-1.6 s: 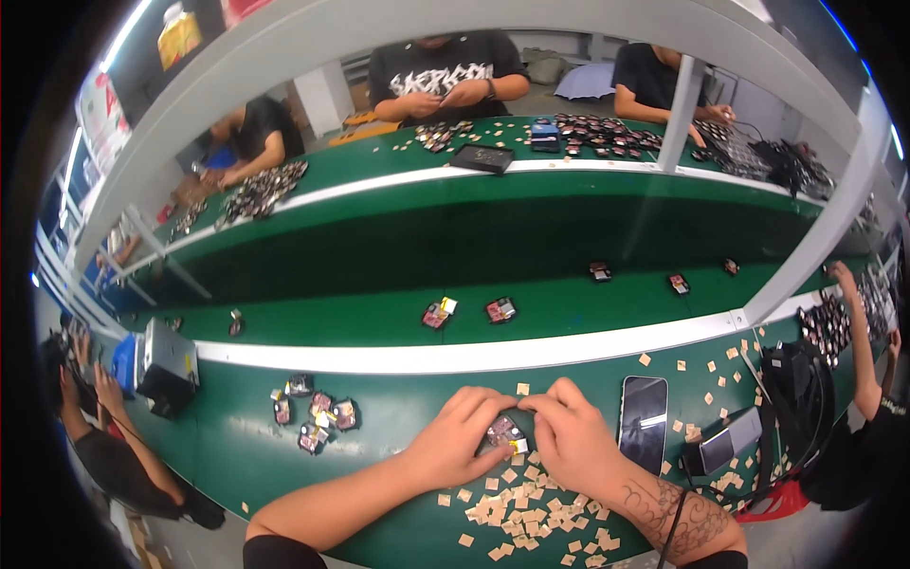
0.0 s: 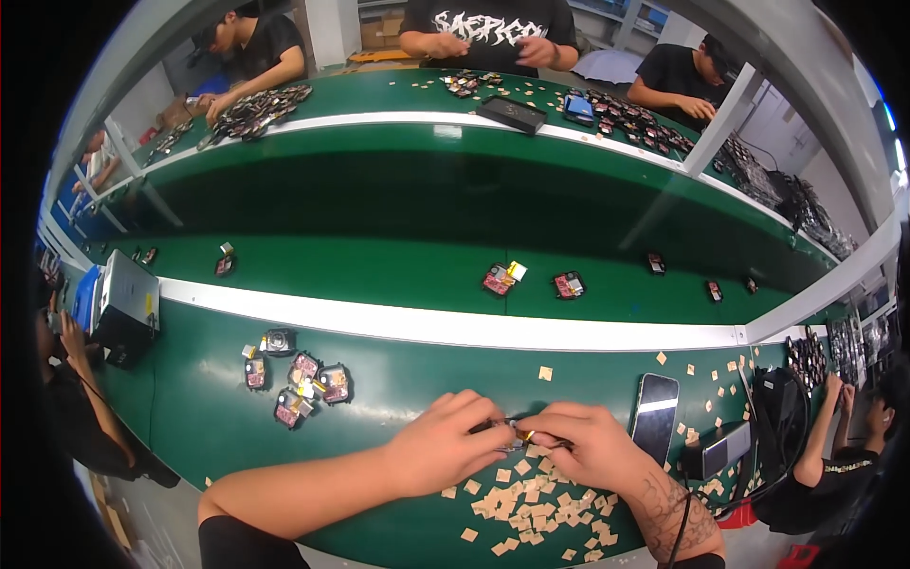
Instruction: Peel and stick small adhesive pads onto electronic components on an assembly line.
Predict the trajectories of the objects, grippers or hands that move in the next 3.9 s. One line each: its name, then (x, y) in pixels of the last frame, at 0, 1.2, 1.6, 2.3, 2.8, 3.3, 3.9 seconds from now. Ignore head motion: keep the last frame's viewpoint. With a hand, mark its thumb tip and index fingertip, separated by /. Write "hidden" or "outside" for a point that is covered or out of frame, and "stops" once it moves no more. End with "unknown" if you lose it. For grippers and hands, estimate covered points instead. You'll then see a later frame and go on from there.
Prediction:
black and pink electronic module: (506, 434) (507, 440) (506, 439) (514, 441) (513, 295) (550, 292) (594, 289)
thin metal tweezers: (547, 440) (545, 437) (542, 437) (545, 432) (589, 388) hidden hidden
left hand: (496, 459)/(509, 440) (499, 460)/(505, 438) (500, 459)/(502, 435) (505, 450)/(507, 422) (495, 290)/(501, 278) (541, 295)/(539, 247) (560, 324)/(581, 279)
right hand: (537, 441)/(522, 427) (524, 442)/(522, 426) (519, 442)/(516, 424) (519, 436)/(520, 422) (565, 383)/(568, 360) (564, 386)/(560, 371) (558, 393)/(550, 380)

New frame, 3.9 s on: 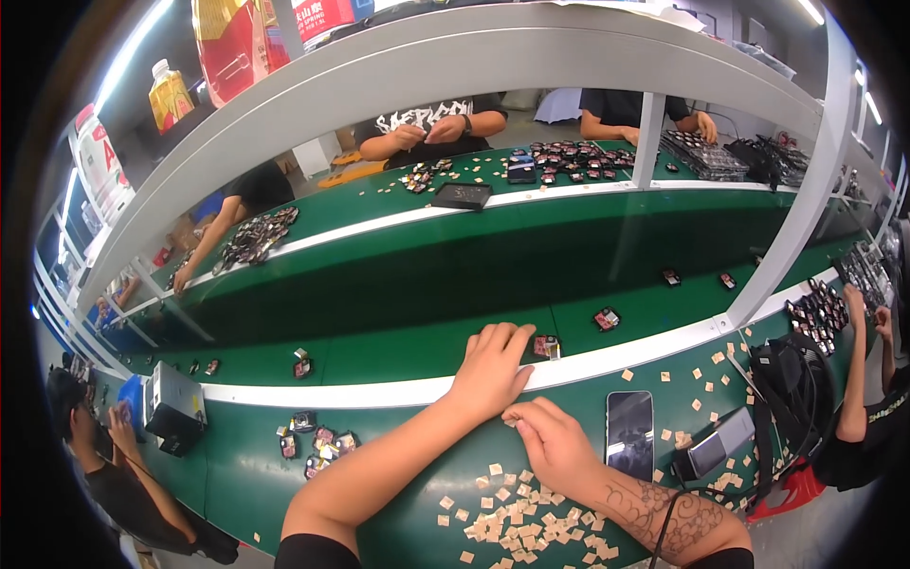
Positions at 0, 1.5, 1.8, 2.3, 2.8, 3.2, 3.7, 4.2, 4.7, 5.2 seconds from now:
black and pink electronic module: hidden (500, 466) (490, 468) (492, 476) (486, 468) (481, 468) (474, 463) (469, 468) (464, 469) (459, 466)
thin metal tweezers: hidden (508, 464) (515, 465) (527, 465) (530, 463) (524, 467) (522, 468) (521, 472) (519, 458) (491, 456)
left hand: (527, 369)/(532, 327) (488, 484)/(493, 451) (483, 485)/(490, 449) (487, 493)/(489, 464) (482, 493)/(490, 478) (480, 497)/(482, 484) (476, 492)/(486, 473) (487, 495)/(484, 475) (485, 487)/(480, 464) (481, 470)/(480, 458)
right hand: (518, 427)/(510, 418) (520, 477)/(515, 466) (517, 474)/(501, 455) (516, 470)/(503, 458) (518, 474)/(505, 460) (507, 476)/(500, 462) (505, 477)/(495, 460) (502, 478)/(497, 463) (499, 461)/(498, 451) (490, 465)/(487, 455)

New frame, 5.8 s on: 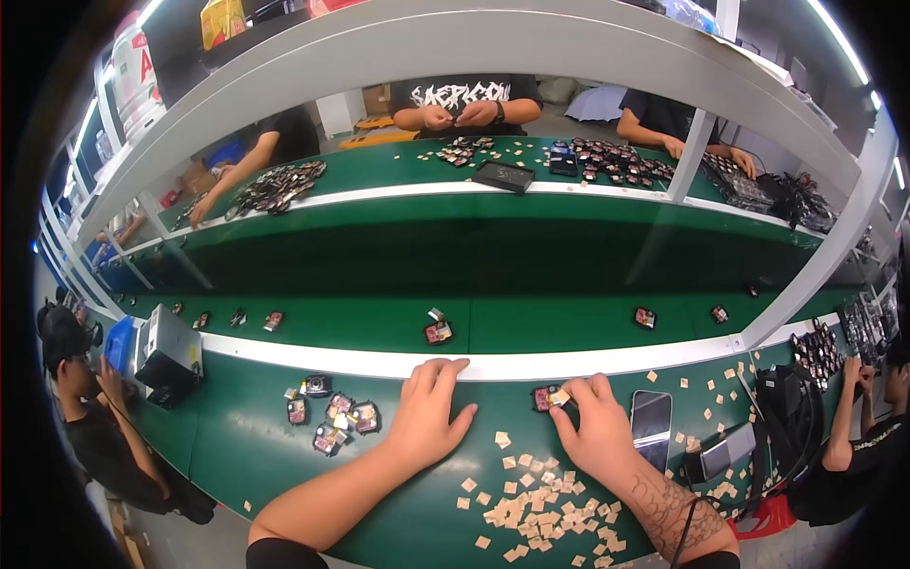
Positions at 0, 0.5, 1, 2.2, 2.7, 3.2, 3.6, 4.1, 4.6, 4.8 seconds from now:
black and pink electronic module: (547, 398) (541, 331) stops
black and pink electronic module: (438, 331) (438, 331) (498, 421) (435, 394) (443, 394) (448, 401) stops
thin metal tweezers: hidden hidden (528, 430) hidden (538, 451) (553, 431) (555, 431) (557, 417) (542, 447) (540, 451)
left hand: (468, 410)/(463, 363) (451, 370)/(434, 322) (505, 443)/(507, 385) (500, 460)/(510, 400) (501, 459)/(510, 399) (499, 460)/(507, 399) (499, 460)/(506, 401) (501, 460)/(506, 401) (500, 459)/(510, 403) (498, 461)/(517, 413)
right hand: (556, 410)/(567, 396) (540, 434)/(544, 407) (542, 444)/(537, 436) (559, 454)/(544, 429) (569, 453)/(564, 428) (557, 448)/(547, 427) (550, 442)/(539, 424) (549, 435)/(539, 415) (550, 453)/(548, 442) (543, 459)/(541, 448)

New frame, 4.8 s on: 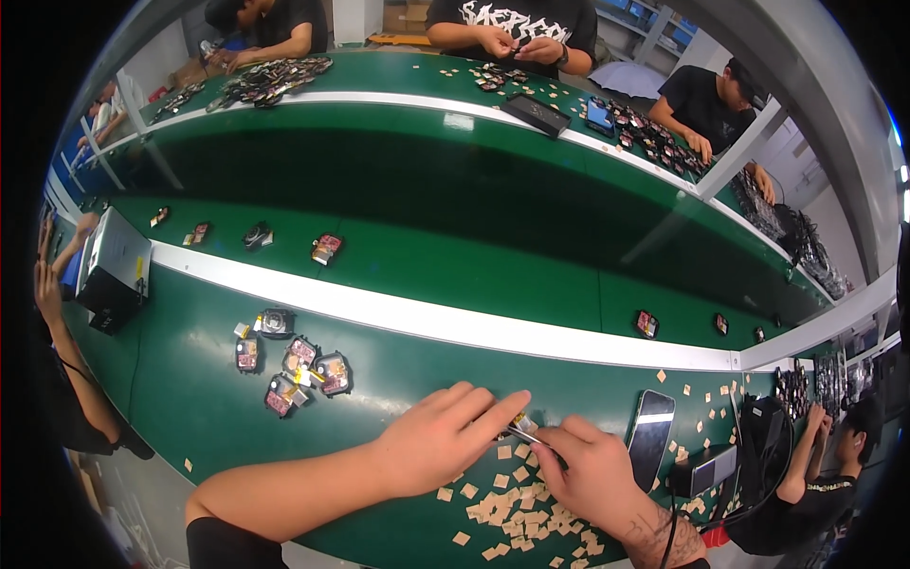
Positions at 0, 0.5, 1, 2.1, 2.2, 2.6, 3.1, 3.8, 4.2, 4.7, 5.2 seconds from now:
black and pink electronic module: (505, 424) (496, 422) (513, 424) (509, 434) (508, 435) (510, 435) (507, 438) (507, 442) (518, 442) (513, 442) (524, 443)
thin metal tweezers: (535, 441) (547, 421) (520, 438) (558, 435) (557, 436) (529, 436) (541, 439) (531, 443) (545, 434) (537, 437) (533, 434)
left hand: (486, 446)/(522, 396) (486, 443)/(512, 384) (487, 448)/(522, 398) (490, 457)/(512, 435) (487, 459)/(504, 442) (486, 458)/(498, 439) (476, 460)/(498, 443) (495, 458)/(499, 434) (498, 461)/(507, 433) (487, 447)/(495, 421) (489, 442)/(493, 424)
right hand: (537, 450)/(537, 438) (555, 437)/(553, 421) (543, 464)/(530, 435) (529, 444)/(528, 425) (535, 442)/(532, 426) (522, 447)/(515, 425) (529, 448)/(524, 425) (512, 447)/(511, 431) (515, 435)/(517, 416) (512, 441)/(517, 440) (511, 443)/(526, 437)

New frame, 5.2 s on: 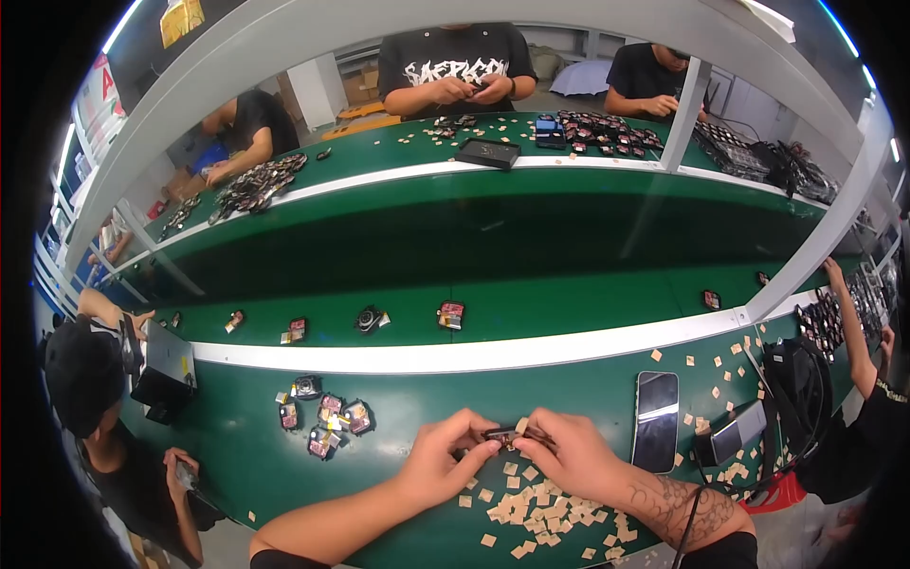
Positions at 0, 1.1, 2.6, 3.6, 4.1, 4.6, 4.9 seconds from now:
black and pink electronic module: (503, 438) (514, 362) (613, 286) stops
black and pink electronic module: (451, 314) (451, 314) (492, 423) (493, 426) (499, 434) stops
thin metal tweezers: (535, 435) (570, 407) (527, 431) (549, 418) (555, 423) (531, 435) (544, 435)
left hand: (496, 449)/(496, 433) (514, 360)/(511, 349) (506, 446)/(513, 406) (504, 449)/(509, 411) (504, 461)/(514, 436) (504, 465)/(509, 445) (504, 462)/(507, 440)
right hand: (515, 447)/(529, 439) (537, 414)/(550, 386) (544, 439)/(537, 430) (538, 431)/(540, 412) (532, 431)/(524, 418) (531, 445)/(522, 429) (525, 447)/(521, 429)

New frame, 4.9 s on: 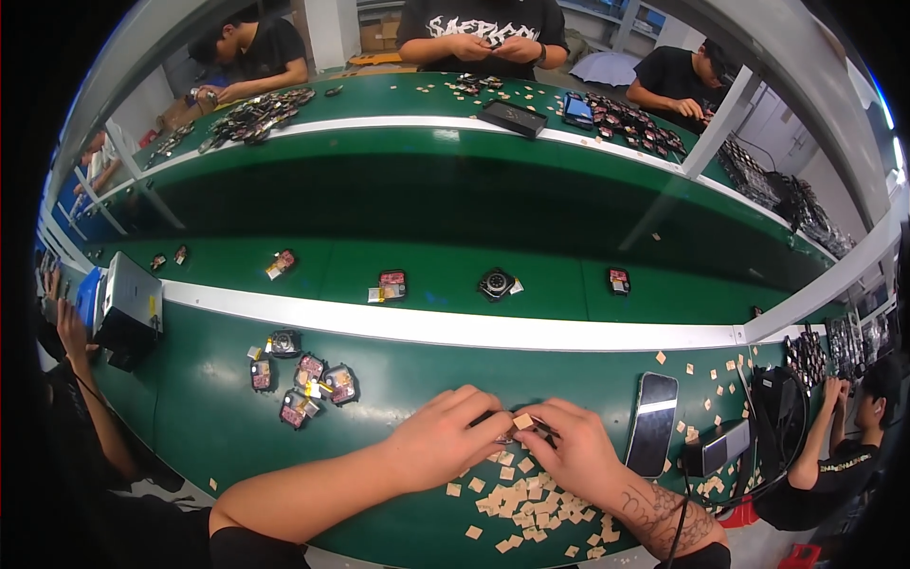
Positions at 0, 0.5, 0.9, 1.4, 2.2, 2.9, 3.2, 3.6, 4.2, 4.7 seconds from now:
black and pink electronic module: (509, 427) (509, 431) (528, 437) (508, 255) (548, 265) stops
black and pink electronic module: (496, 284) (496, 284) (496, 284) (496, 284) (550, 382) (482, 450) (487, 444) (487, 444) (497, 448) (493, 451)
thin metal tweezers: (542, 425) (536, 420) (533, 424) hidden hidden (513, 433) (507, 450) (516, 447) (526, 435) (536, 425)
left hand: (496, 450)/(504, 427) (498, 449)/(507, 417) (496, 431)/(499, 415) (492, 251)/(491, 229) (539, 383)/(542, 355) (489, 459)/(505, 387) (494, 467)/(525, 415) (493, 467)/(521, 416) (494, 466)/(523, 418) (490, 459)/(507, 399)
right hand: (520, 435)/(519, 416) (519, 425)/(517, 403) (514, 427)/(514, 415) (544, 396)/(542, 391) (573, 392)/(562, 381) (536, 439)/(528, 425) (526, 460)/(521, 449) (528, 458)/(523, 447) (528, 466)/(517, 445) (528, 439)/(530, 418)

